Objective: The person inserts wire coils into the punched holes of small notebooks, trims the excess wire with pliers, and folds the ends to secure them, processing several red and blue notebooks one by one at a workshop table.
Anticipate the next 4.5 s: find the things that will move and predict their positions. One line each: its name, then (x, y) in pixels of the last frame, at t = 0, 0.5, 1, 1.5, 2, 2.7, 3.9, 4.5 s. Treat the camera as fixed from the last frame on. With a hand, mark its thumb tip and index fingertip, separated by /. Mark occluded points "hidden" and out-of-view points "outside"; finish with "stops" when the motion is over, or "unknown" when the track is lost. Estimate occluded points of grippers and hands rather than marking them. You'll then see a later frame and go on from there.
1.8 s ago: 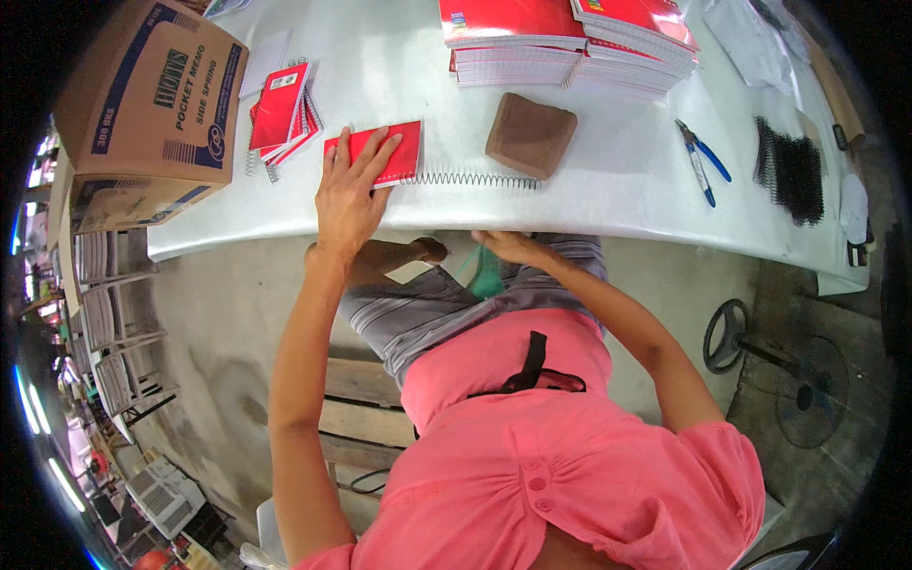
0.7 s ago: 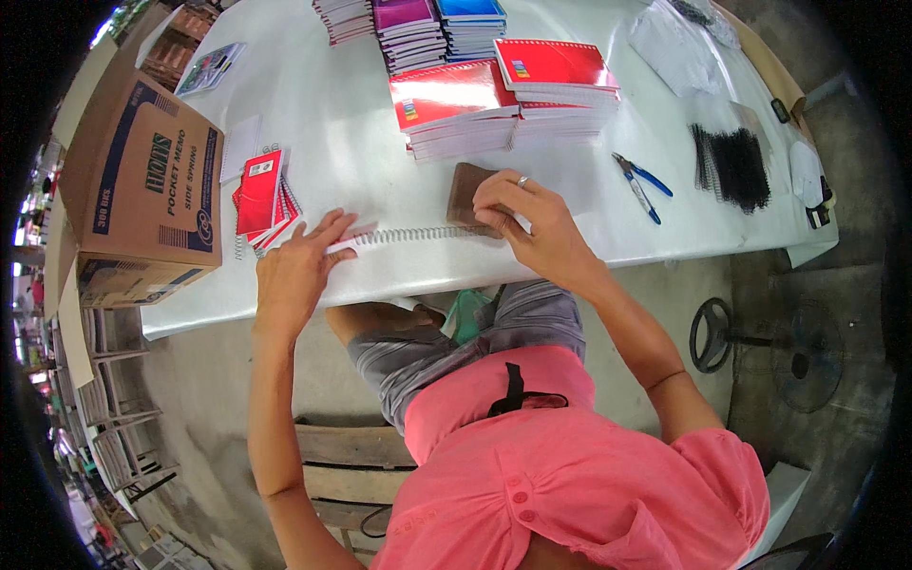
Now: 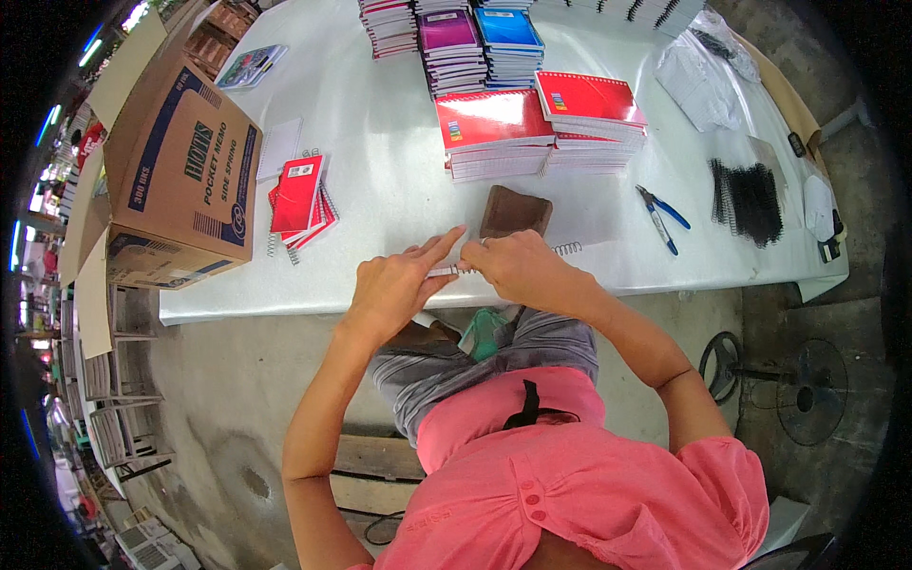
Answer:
red pocket notebook: (425, 274) (409, 273) (412, 265) (418, 258) (418, 250) (440, 245) (458, 263) (472, 261)
black wire coil: (516, 259) (502, 259) (512, 267) (493, 258) (497, 245) (502, 241) (488, 269) (492, 253)
brown rubbing pad: (516, 217) (507, 211) (465, 236) (476, 228) (475, 225) (487, 213) (462, 237) (534, 208)
left hand: (453, 276)/(454, 240) (439, 280)/(435, 222) (442, 273)/(428, 206) (444, 267)/(429, 202) (435, 264)/(430, 207) (436, 249)/(407, 176) (454, 267)/(418, 201) (441, 262)/(440, 215)
right hand: (482, 268)/(475, 261) (509, 234)/(501, 210) (484, 244)/(455, 227) (487, 240)/(449, 228) (486, 231)/(448, 221) (493, 229)/(459, 212) (474, 253)/(443, 230) (530, 226)/(525, 195)

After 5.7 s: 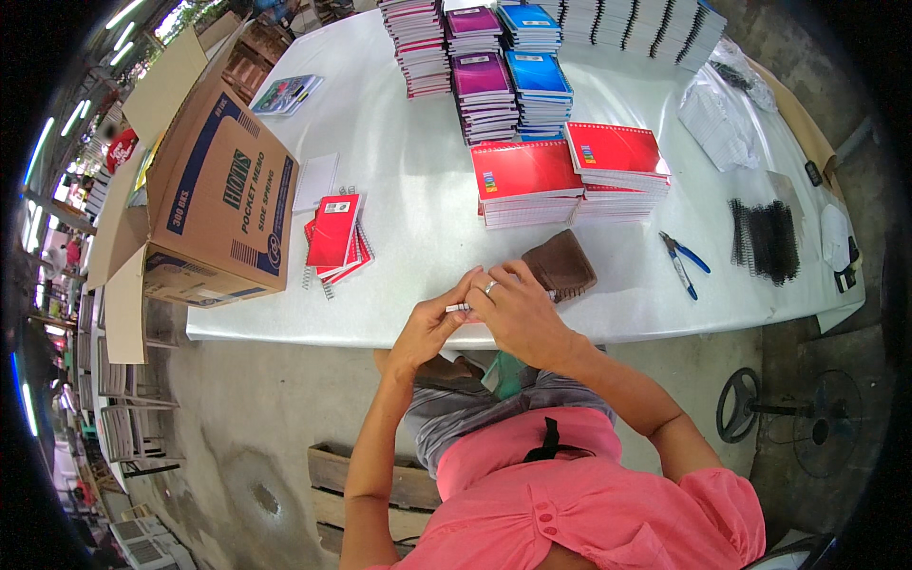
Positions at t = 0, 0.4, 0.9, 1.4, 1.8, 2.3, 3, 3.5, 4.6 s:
red pocket notebook: (487, 306) (488, 308) (487, 309) (488, 310) (487, 306) (487, 309) (485, 311) (481, 315) (450, 282)
black wire coil: (510, 299) (510, 299) (512, 301) (519, 302) (517, 299) (517, 302) (513, 306) (502, 305) (464, 284)
blue-handled pliers: (681, 261) (681, 261) (681, 261) (681, 261) (681, 261) (681, 261) (681, 261) (681, 261) (552, 321)
left hand: (466, 313)/(472, 276) (465, 312)/(470, 281) (465, 314)/(472, 281) (466, 312)/(472, 279) (470, 315)/(475, 273) (469, 317)/(476, 274) (462, 320)/(468, 279) (461, 323)/(471, 300) (466, 323)/(445, 283)
right hand: (474, 311)/(470, 295) (474, 312)/(471, 296) (478, 311)/(470, 295) (478, 313)/(474, 295) (486, 311)/(476, 295) (485, 313)/(474, 300) (477, 312)/(470, 299) (477, 318)/(471, 308) (565, 328)/(567, 295)

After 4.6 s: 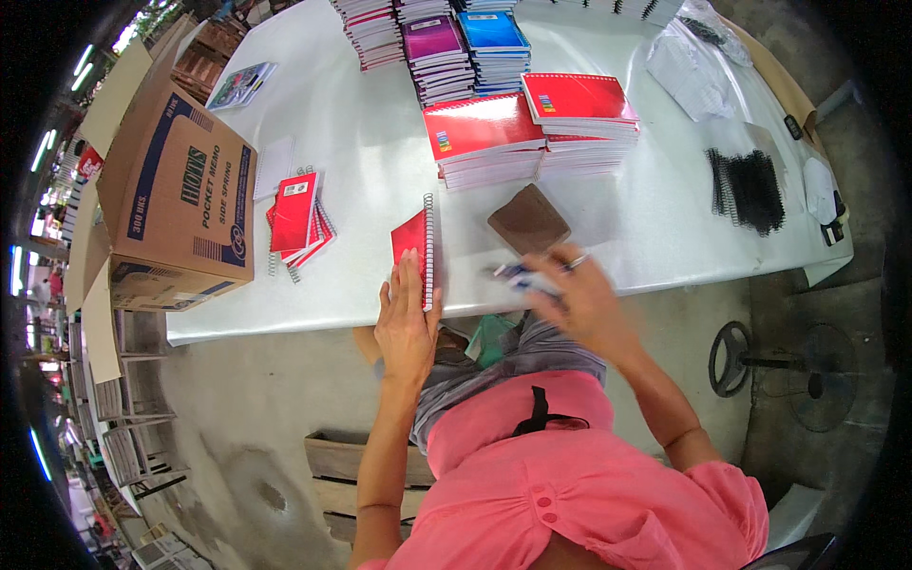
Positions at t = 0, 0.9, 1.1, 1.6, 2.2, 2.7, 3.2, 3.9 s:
red pocket notebook: (413, 249) (295, 197) (294, 207) stops
black wire coil: (429, 251) (313, 193) stops
blue-handled pliers: (524, 281) (636, 208) (636, 202) (641, 208) stops
red pocket notebook: (482, 124) (482, 124) (482, 124) (480, 124) (418, 181) (456, 276) (448, 280) (445, 274)
left hand: (437, 292)/(410, 252) (311, 247)/(289, 196) (316, 227)/(292, 190) (393, 164)/(348, 141) (391, 180)/(400, 169) (447, 294)/(397, 221) (484, 284)/(479, 239) (478, 276)/(469, 230)
right hand: (541, 288)/(539, 252) (634, 219)/(637, 199) (641, 211)/(647, 190) (497, 171)/(481, 147) (447, 224)/(441, 197) (485, 280)/(480, 265) (681, 165)/(682, 158) (724, 168)/(729, 168)

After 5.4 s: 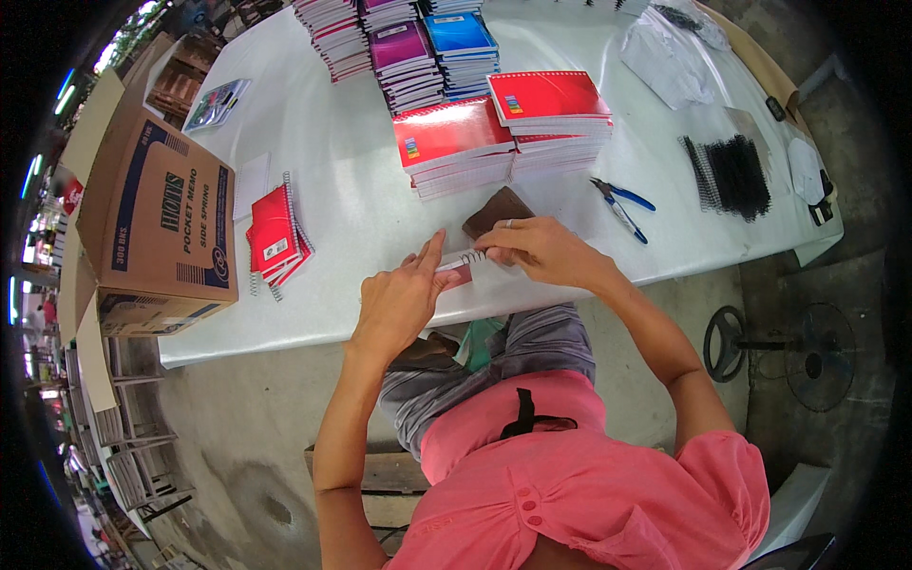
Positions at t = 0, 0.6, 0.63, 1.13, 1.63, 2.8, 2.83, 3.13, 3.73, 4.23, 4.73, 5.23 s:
brown rubbing pad: (499, 221) (499, 221) (499, 221) (487, 279) (476, 264) (430, 267) (425, 266) (456, 248) (515, 226) stops
blue-handled pliers: (620, 205) (620, 205) (620, 205) (620, 205) (620, 205) (620, 205) (620, 205) (620, 205) (619, 200) (612, 200) (450, 289) (434, 296)
red pocket notebook: (428, 281) (426, 289) (425, 291) (428, 301) (432, 295) (426, 296) (426, 297) (430, 295) (389, 259) (392, 260) (389, 254) (391, 249)
black wire coil: (506, 254) (511, 276) (511, 280) (509, 286) (504, 291) (447, 288) (443, 287) (439, 284) (408, 255) (414, 253) (411, 246) (408, 244)
left hand: (443, 276)/(438, 230) (472, 288)/(473, 240) (472, 291)/(475, 246) (458, 302)/(434, 231) (468, 300)/(436, 222) (424, 304)/(369, 231) (423, 304)/(369, 232) (416, 307)/(387, 248) (416, 289)/(390, 246) (426, 286)/(394, 244) (424, 280)/(391, 239) (411, 286)/(386, 235)
right hand: (494, 262)/(484, 247) (510, 276)/(492, 265) (513, 271)/(491, 258) (505, 278)/(475, 262) (498, 280)/(463, 257) (442, 276)/(419, 264) (440, 272)/(417, 263) (470, 266)/(450, 235) (622, 221)/(635, 189) (606, 212)/(612, 187) (459, 304)/(456, 264) (448, 308)/(439, 271)

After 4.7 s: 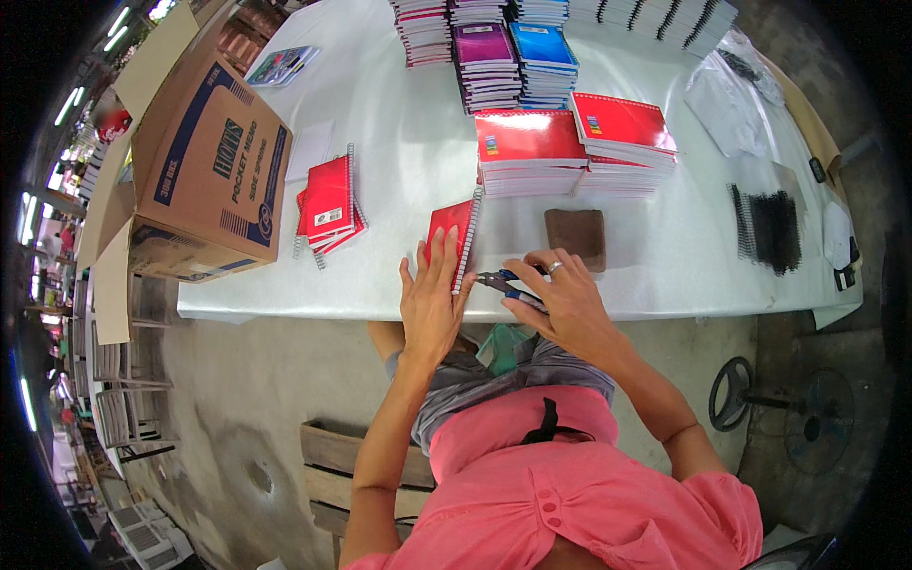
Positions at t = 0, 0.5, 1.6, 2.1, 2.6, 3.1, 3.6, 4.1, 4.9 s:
blue-handled pliers: (510, 286) (493, 290) (629, 261) (683, 257) stops
red pocket notebook: (449, 242) (451, 238) (346, 184) (298, 155) (312, 161) (341, 192) (327, 204) stops
black wire coil: (469, 239) (466, 237) (369, 180) (274, 147) (324, 162) (363, 175) (350, 188) stops
red pocket notebook: (529, 135) (529, 135) (529, 135) (529, 135) (529, 135) (529, 135) (528, 139) (503, 265) (522, 280)
left hand: (474, 275)/(451, 229) (460, 278)/(447, 224) (362, 221)/(341, 177) (264, 179)/(263, 153) (255, 186)/(263, 178) (320, 215)/(309, 195) (413, 216)/(404, 197) (462, 270)/(471, 234) (513, 285)/(521, 243)
right hand: (509, 303)/(514, 264) (497, 306)/(495, 268) (615, 264)/(618, 245) (558, 235)/(579, 196) (322, 197)/(313, 188) (352, 185)/(347, 168) (530, 185)/(512, 152) (531, 273)/(542, 244) (731, 197)/(740, 200)

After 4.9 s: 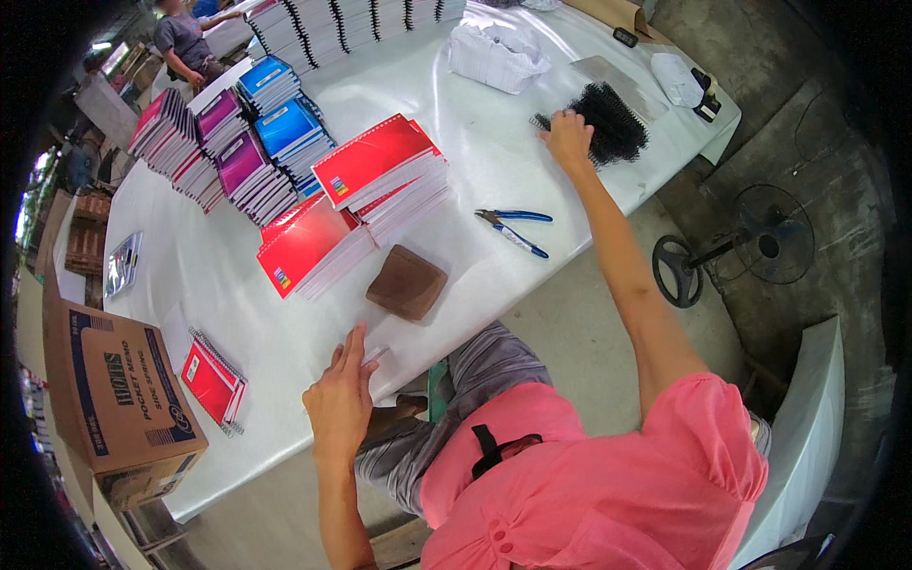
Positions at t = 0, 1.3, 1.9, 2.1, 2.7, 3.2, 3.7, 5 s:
brown rubbing pad: (406, 282) (406, 282) (406, 282) (393, 289) (394, 295) (355, 335) (353, 331) (330, 343)
red pocket notebook: (352, 373) (336, 375) (332, 379) (338, 388) (337, 393) (326, 380) (324, 386) (335, 371)
black wire coil: (559, 135) (399, 310) (418, 311) (429, 348) (422, 350) (410, 343) (390, 351) (354, 349)
left hand: (369, 364)/(352, 326) (377, 351)/(348, 317) (380, 348)/(358, 303) (394, 369)/(381, 324) (378, 378)/(337, 316) (374, 361)/(314, 298) (355, 375)/(306, 315) (343, 367)/(275, 336)
right hand: (537, 125)/(548, 122) (396, 321)/(381, 317) (397, 334)/(389, 323) (424, 322)/(399, 303) (424, 305)/(387, 293) (381, 330)/(347, 328) (377, 333)/(341, 330) (339, 349)/(326, 341)

